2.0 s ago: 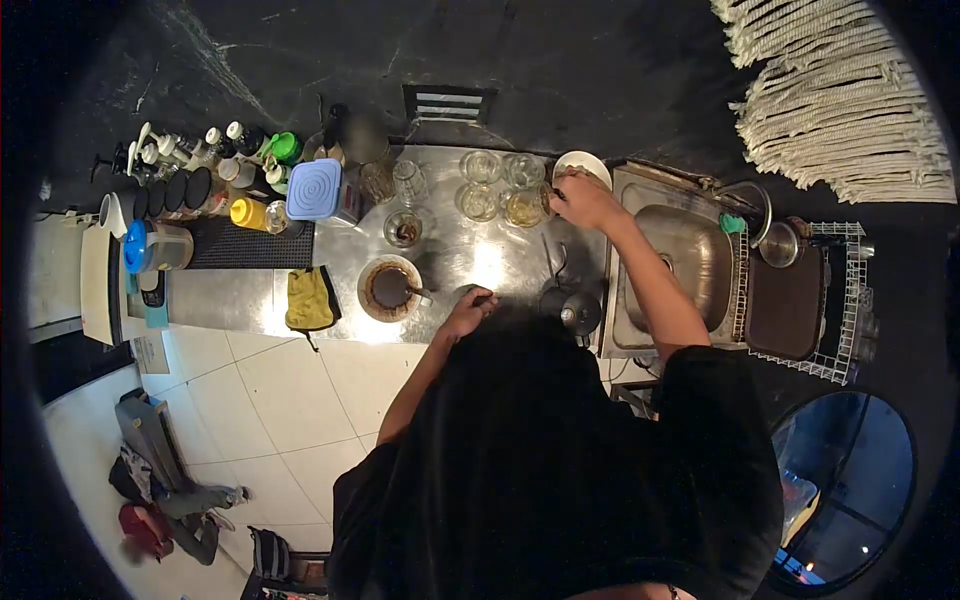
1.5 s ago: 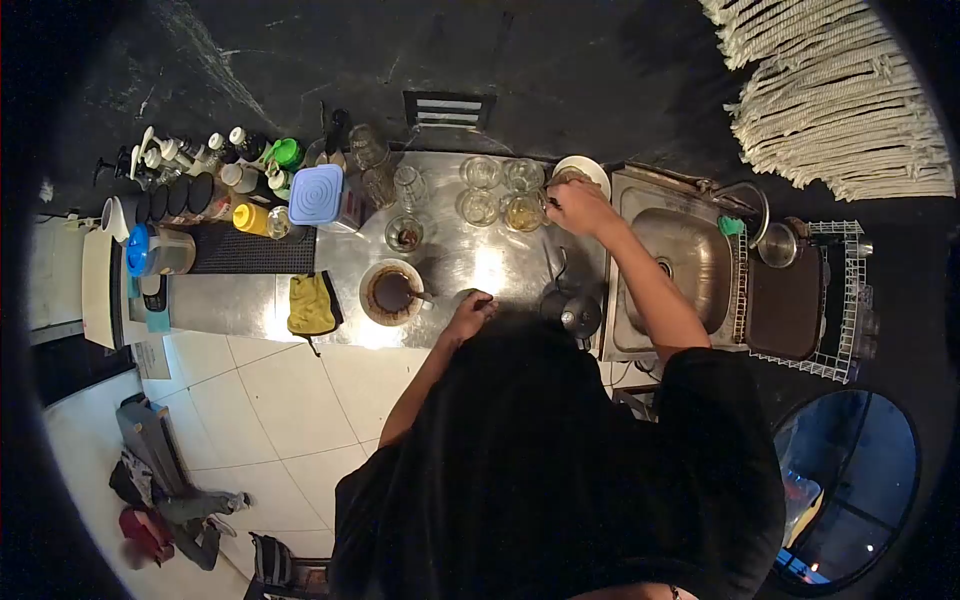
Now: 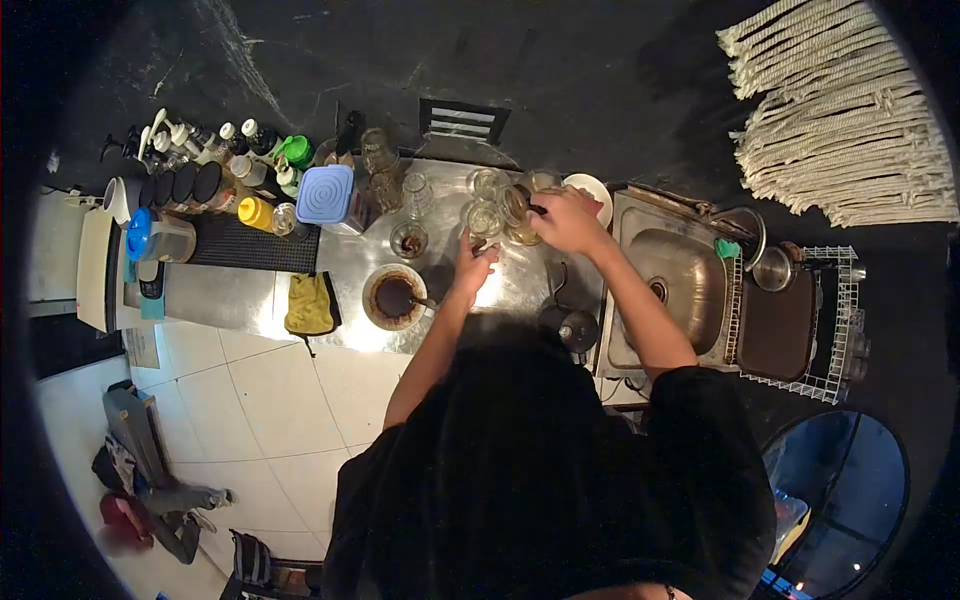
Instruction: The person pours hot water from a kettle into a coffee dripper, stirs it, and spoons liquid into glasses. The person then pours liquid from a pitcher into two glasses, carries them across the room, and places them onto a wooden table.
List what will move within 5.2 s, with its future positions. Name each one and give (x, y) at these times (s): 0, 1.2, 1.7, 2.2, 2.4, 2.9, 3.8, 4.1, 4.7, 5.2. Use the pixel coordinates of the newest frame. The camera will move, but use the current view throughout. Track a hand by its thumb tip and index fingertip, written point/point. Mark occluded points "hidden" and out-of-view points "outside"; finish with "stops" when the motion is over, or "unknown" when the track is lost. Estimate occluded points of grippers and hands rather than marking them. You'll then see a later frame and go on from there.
glass pitcher with black handle: (514, 207) (507, 199) (518, 210) (509, 288) (496, 301) (484, 309) (468, 348) stops
white coffee dripper: (394, 297) (394, 297) (394, 297) (394, 297) (394, 297) (394, 297) (396, 294) (397, 296) (404, 287) (421, 300)
metal spoon: (423, 301) (423, 301) (423, 301) (423, 301) (423, 301) (423, 301) (419, 295) (421, 292) (428, 290) (445, 294)
left hand: (498, 244)/(469, 226) (495, 245)/(470, 228) (492, 256)/(463, 243) (477, 302)/(474, 294) (470, 331)/(462, 319) (390, 356)/(362, 331) (410, 306)/(399, 284) (411, 304)/(398, 282) (410, 304)/(390, 278) (431, 315)/(392, 278)
right hand: (532, 217)/(531, 203) (515, 248)/(515, 243) (517, 255)/(516, 246) (527, 306)/(523, 308) (514, 315)/(510, 319) (496, 326)/(497, 328) (422, 297)/(432, 294) (423, 294)/(433, 297) (425, 297)/(438, 299) (453, 297)/(461, 299)

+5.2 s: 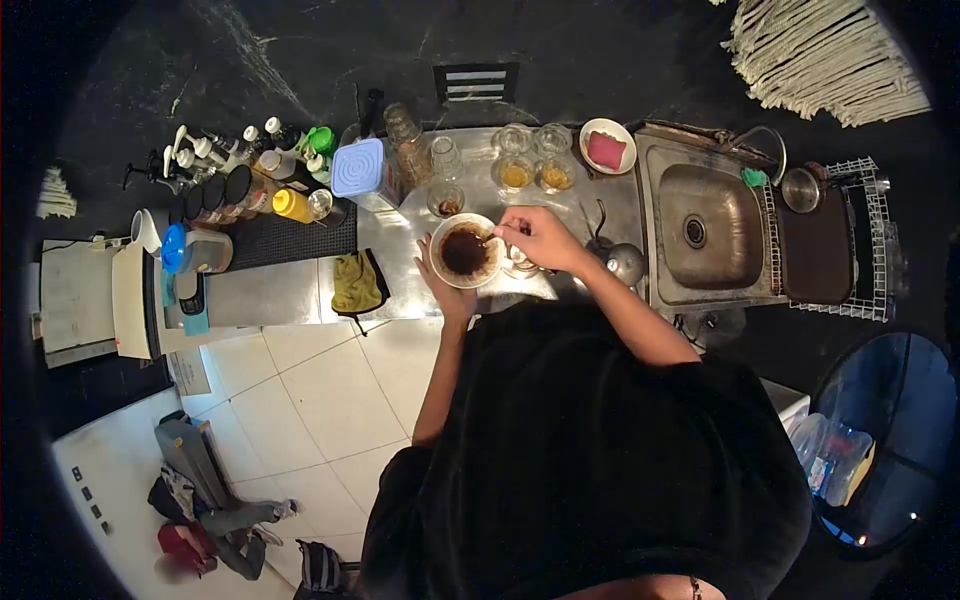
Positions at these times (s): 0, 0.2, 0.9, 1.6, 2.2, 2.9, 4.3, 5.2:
white coffee dripper: (466, 250) (502, 244) (537, 239) stops
metal spoon: (489, 237) (526, 228) (554, 225) (556, 227) (560, 228) (567, 217) (594, 164) (555, 230)
left hand: (478, 265)/(435, 236) (503, 255)/(475, 229) (534, 251)/(526, 231) (540, 256)/(520, 234) (535, 257)/(519, 236) (533, 256)/(517, 235) (534, 255)/(516, 235) (539, 252)/(526, 232)
right hand: (497, 236)/(505, 238) (538, 221)/(545, 226) (571, 207)/(574, 220) (576, 208)/(579, 220) (580, 208)/(580, 219) (586, 198)/(588, 210) (624, 158)/(618, 167) (570, 212)/(571, 223)

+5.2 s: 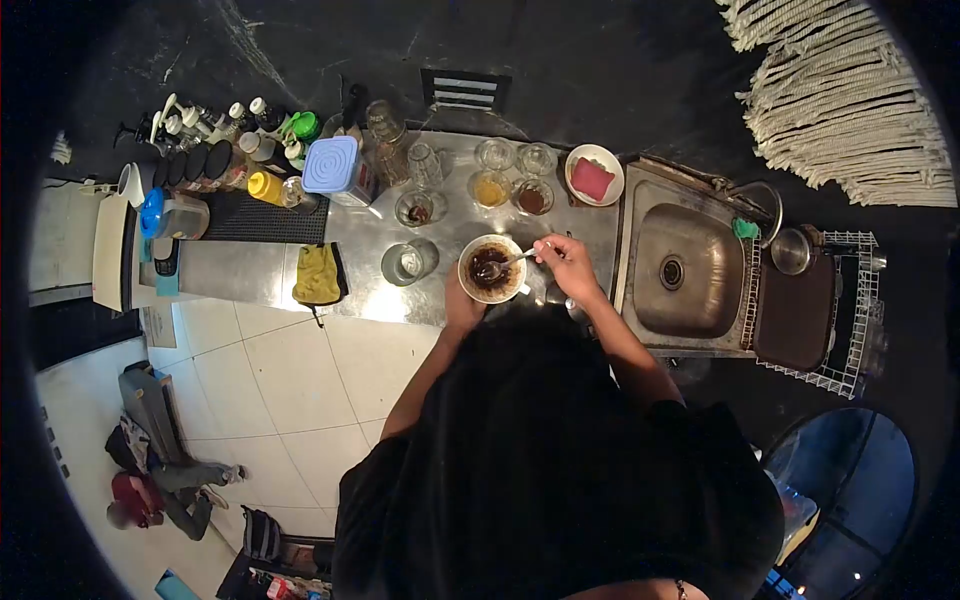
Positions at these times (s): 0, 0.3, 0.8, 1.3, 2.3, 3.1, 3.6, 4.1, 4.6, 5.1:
metal spoon: (518, 258) (521, 257) (526, 253) (532, 200) (519, 245) (521, 256) (529, 202) (534, 182) (513, 270) (512, 267)
right hand: (535, 244)/(535, 254) (542, 243)/(541, 255) (550, 238)/(547, 248) (564, 186)/(558, 199) (548, 234)/(548, 239) (545, 240)/(541, 248) (557, 192)/(552, 201) (540, 180)/(545, 182) (525, 274)/(528, 270) (517, 271)/(523, 272)

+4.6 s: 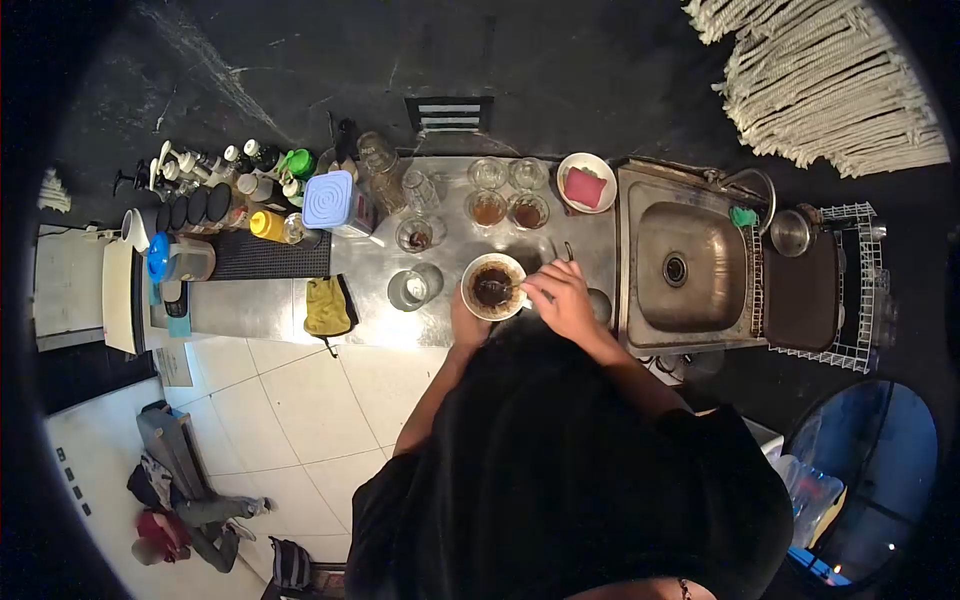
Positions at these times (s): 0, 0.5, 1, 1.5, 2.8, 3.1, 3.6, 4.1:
metal spoon: (514, 286) (513, 283) (517, 281) (560, 230) (537, 207) (546, 199) (493, 201) (496, 202)
right hand: (526, 289)/(529, 285) (518, 287)/(525, 288) (534, 291)/(537, 286) (584, 236)/(584, 242) (544, 208)/(548, 212) (555, 196)/(560, 202) (496, 198)/(501, 202) (499, 200)/(505, 204)

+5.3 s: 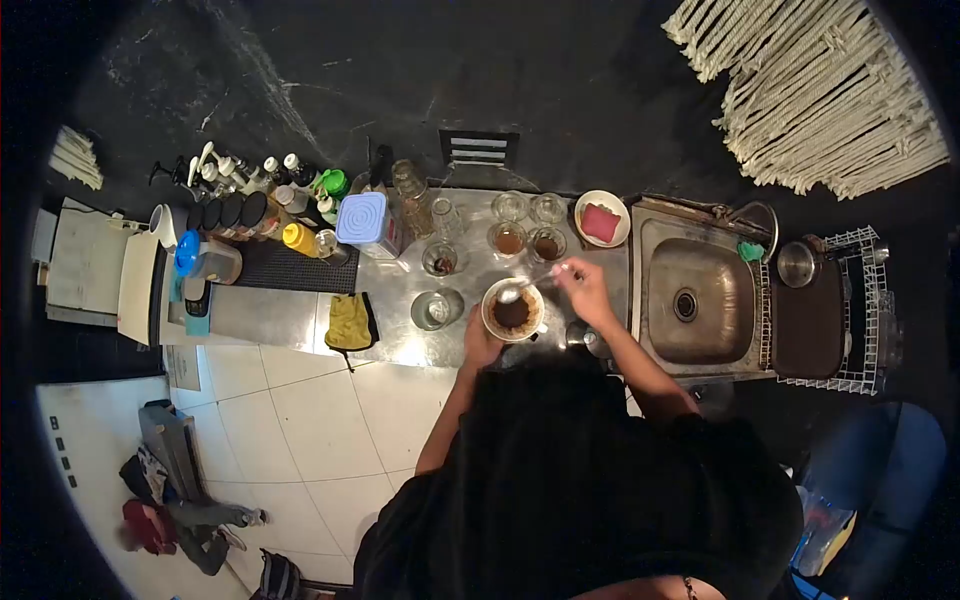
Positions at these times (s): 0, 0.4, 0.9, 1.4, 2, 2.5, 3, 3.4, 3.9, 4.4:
small drinking glass: (507, 240) (507, 240) (507, 240) (509, 241) (452, 242) (433, 391) (424, 489) (377, 554) outside outside
small drinking glass: (546, 244) (546, 244) (546, 244) (543, 244) (584, 226) (518, 313) (454, 437) (366, 506) (283, 551) (238, 578)
left hand: (508, 325)/(496, 298) (486, 339)/(472, 302) (496, 257)/(483, 226) (517, 260)/(498, 227) (478, 258)/(434, 225) (475, 396)/(403, 377) (467, 485)/(391, 478) (406, 547)/(350, 554) (320, 596)/outside outside
right hand: (557, 266)/(556, 274) (541, 290)/(550, 292) (548, 263)/(569, 233) (538, 262)/(561, 234) (574, 245)/(589, 201) (538, 336)/(508, 265) (487, 463)/(418, 414) (397, 520)/(337, 497) (303, 558)/(271, 548) (247, 579)/(235, 579)

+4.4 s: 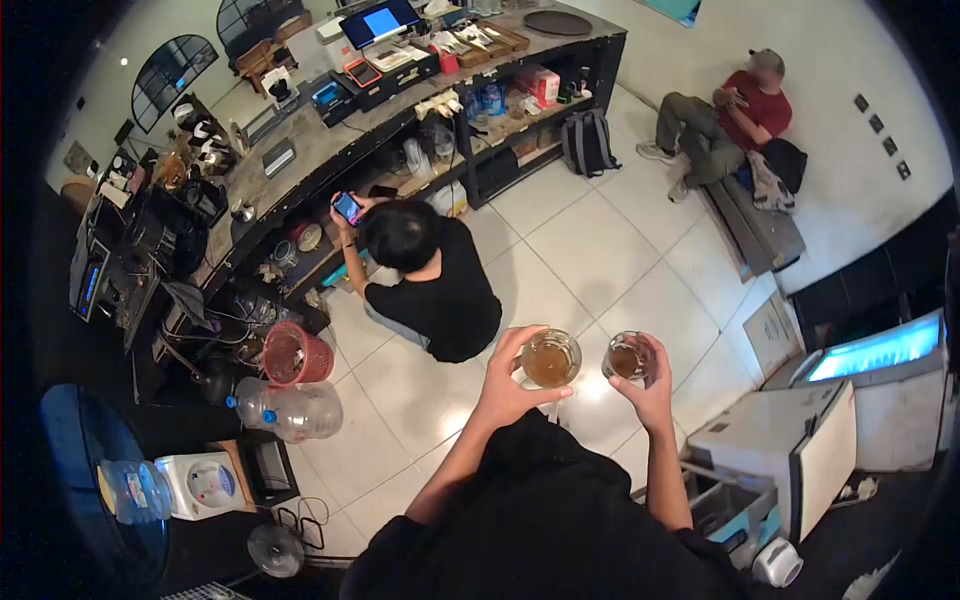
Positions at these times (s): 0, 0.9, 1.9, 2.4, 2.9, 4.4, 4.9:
small drinking glass: (550, 358) (589, 82) (595, 17) (632, 8) outside outside outside
small drinking glass: (630, 357) (635, 96) (626, 26) (656, 15) (659, 3) outside outside
left hand: (569, 391)/(549, 329) (604, 100)/(579, 82) (604, 27)/(587, 19) (641, 17)/(624, 9) (643, 5)/outside outside outside
right hand: (610, 378)/(639, 333) (627, 108)/(637, 97) (620, 32)/(628, 28) (653, 21)/(655, 18) (657, 8)/(659, 5) outside outside

